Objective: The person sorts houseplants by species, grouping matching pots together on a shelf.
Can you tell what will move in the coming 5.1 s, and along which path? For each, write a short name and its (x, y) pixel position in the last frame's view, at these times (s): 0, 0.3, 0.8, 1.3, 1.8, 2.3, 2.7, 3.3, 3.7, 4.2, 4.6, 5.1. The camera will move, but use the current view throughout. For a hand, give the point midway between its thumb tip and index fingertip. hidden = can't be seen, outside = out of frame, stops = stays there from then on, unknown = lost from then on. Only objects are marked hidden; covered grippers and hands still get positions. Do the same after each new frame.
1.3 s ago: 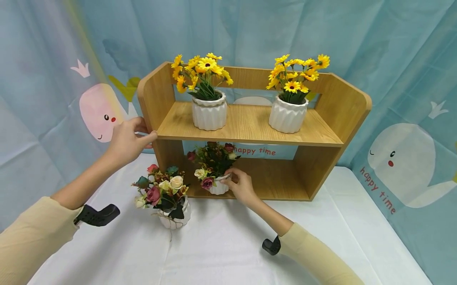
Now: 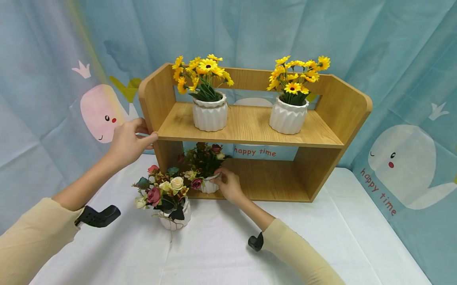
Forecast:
right hand: (207, 179) (206, 179) (209, 181) (204, 192) (188, 205) (180, 208) (178, 205) (173, 206) (167, 207) (170, 212) (167, 210) (166, 212)

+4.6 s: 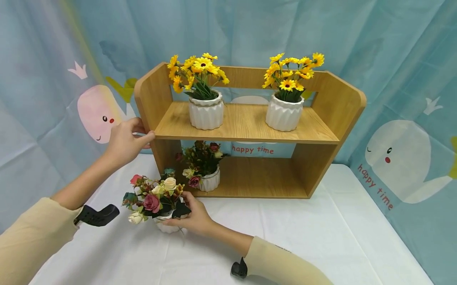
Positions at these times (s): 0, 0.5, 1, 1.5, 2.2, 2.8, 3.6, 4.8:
white pot of pink, cream and blue roses: (161, 204) (161, 205) (164, 208) (173, 213) (195, 224) (218, 229) (252, 209) (262, 179)
right hand: (166, 209) (164, 210) (168, 210) (179, 214) (200, 225) (224, 232) (257, 215) (266, 185)

